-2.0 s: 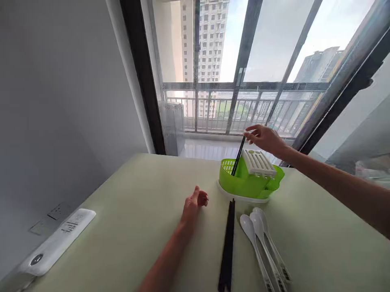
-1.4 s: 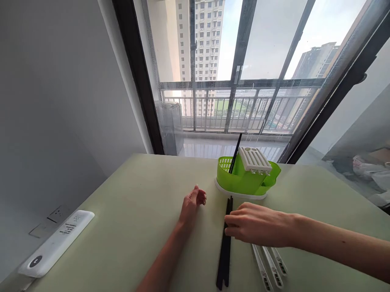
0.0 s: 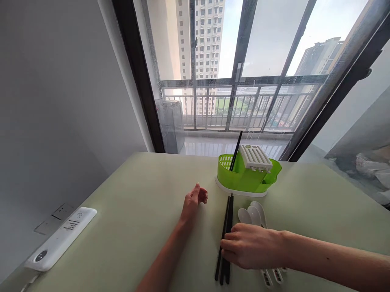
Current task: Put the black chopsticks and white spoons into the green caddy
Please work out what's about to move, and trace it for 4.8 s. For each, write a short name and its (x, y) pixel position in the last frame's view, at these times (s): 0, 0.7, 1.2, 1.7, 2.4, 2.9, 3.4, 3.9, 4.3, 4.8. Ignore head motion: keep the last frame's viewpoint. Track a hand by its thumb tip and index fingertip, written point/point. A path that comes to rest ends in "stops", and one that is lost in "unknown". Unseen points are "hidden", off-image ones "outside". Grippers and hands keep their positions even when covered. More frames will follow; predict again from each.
black chopstick pair: (229, 238) (229, 239) (229, 240) (229, 241) (231, 240) (235, 237) (222, 234) (216, 232) (217, 232) (213, 233)
left hand: (201, 184)/(207, 196) (201, 183)/(208, 195) (202, 184)/(207, 197) (202, 184)/(207, 197) (201, 184)/(206, 197) (202, 185)/(207, 197) (216, 194)/(221, 208) (216, 202)/(218, 211) (215, 202)/(219, 210) (212, 197)/(214, 206)
right hand: (225, 252)/(235, 257) (227, 250)/(235, 256) (226, 251)/(234, 257) (226, 252)/(236, 258) (229, 252)/(241, 259) (232, 251)/(242, 257) (225, 264)/(235, 271) (218, 277)/(229, 282) (221, 284)/(232, 287) (216, 241)/(219, 248)

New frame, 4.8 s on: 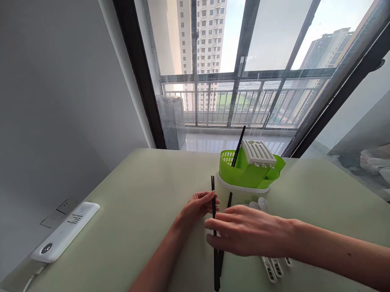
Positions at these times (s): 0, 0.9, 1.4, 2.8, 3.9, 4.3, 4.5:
black chopstick pair: (215, 228) (217, 186) (247, 126) hidden hidden hidden hidden
black chopstick pair: (222, 253) (222, 253) (222, 253) (222, 253) (246, 187) (235, 186) (230, 181)
left hand: (214, 193)/(216, 201) (213, 195)/(220, 203) (206, 183)/(214, 192) (205, 182)/(205, 190) (225, 197)/(228, 209) (228, 200)/(233, 210) (228, 201)/(235, 207)
right hand: (217, 236)/(221, 242) (217, 153)/(225, 162) (257, 100)/(260, 109) (235, 220)/(232, 227) (244, 195)/(235, 201) (236, 179)/(250, 181) (222, 177)/(228, 179)

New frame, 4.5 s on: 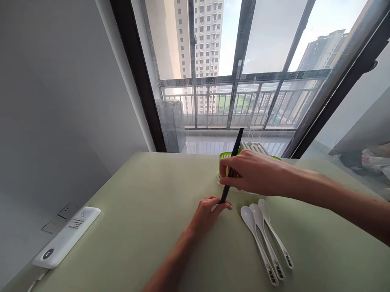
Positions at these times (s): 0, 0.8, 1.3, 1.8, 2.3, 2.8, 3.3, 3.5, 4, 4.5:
black chopstick pair: (228, 182) (227, 163) (234, 148) (234, 149) hidden hidden hidden hidden hidden hidden
white spoon: (274, 231) (274, 231) (274, 231) (274, 231) (274, 231) (277, 229) (267, 185) (257, 147) (241, 154) (237, 164)
left hand: (228, 203)/(234, 209) (227, 203)/(225, 197) (226, 202)/(224, 198) (225, 202)/(225, 200) (226, 201)/(227, 202) (225, 200)/(227, 202) (225, 199)/(227, 205) (225, 199)/(227, 205) (224, 200)/(226, 208) (224, 199)/(226, 208)
right hand: (221, 179)/(226, 180) (235, 132)/(241, 142) (238, 126)/(242, 135) (235, 133)/(236, 132) (270, 203)/(257, 199) (273, 198)/(269, 207) (284, 160)/(280, 161) (285, 130)/(273, 132) (250, 152)/(239, 154) (247, 167)/(238, 169)

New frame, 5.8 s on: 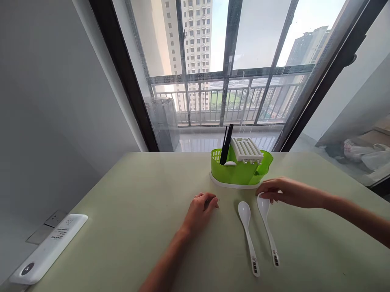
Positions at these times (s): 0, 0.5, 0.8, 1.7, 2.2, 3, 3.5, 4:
white spoon: (268, 228) (241, 143) (226, 146) (218, 159) stops
white spoon: (249, 237) (249, 237) (249, 237) (249, 237) (249, 237) (222, 184) (213, 135) (212, 150)
left hand: (217, 198)/(220, 205) (217, 198)/(220, 207) (217, 198)/(219, 207) (218, 199)/(220, 205) (227, 205)/(228, 202) (221, 158)/(224, 161) (205, 130)/(206, 129) (209, 148)/(213, 148)
right hand: (260, 195)/(258, 200) (263, 125)/(260, 121) (235, 134)/(229, 132) (238, 173)/(233, 171) (250, 185)/(247, 190) (248, 183)/(246, 189) stops

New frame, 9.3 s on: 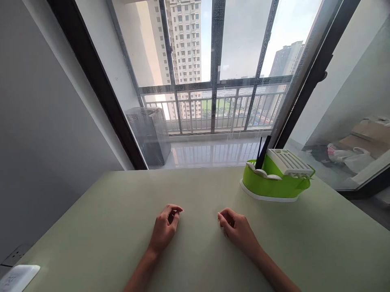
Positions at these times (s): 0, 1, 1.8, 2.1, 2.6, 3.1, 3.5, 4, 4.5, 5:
green utensil caddy: (276, 179) (276, 179) (276, 179) (276, 179) (276, 178) (275, 177) (263, 176) (242, 182) (221, 199) (211, 210)
right hand: (218, 214)/(223, 226) (218, 215)/(222, 226) (220, 213)/(223, 224) (257, 195)/(258, 198) (279, 198)/(300, 187) (278, 197)/(293, 185) (271, 198)/(279, 186) (254, 202)/(259, 191) (235, 221)/(240, 209) (241, 260)/(244, 232)

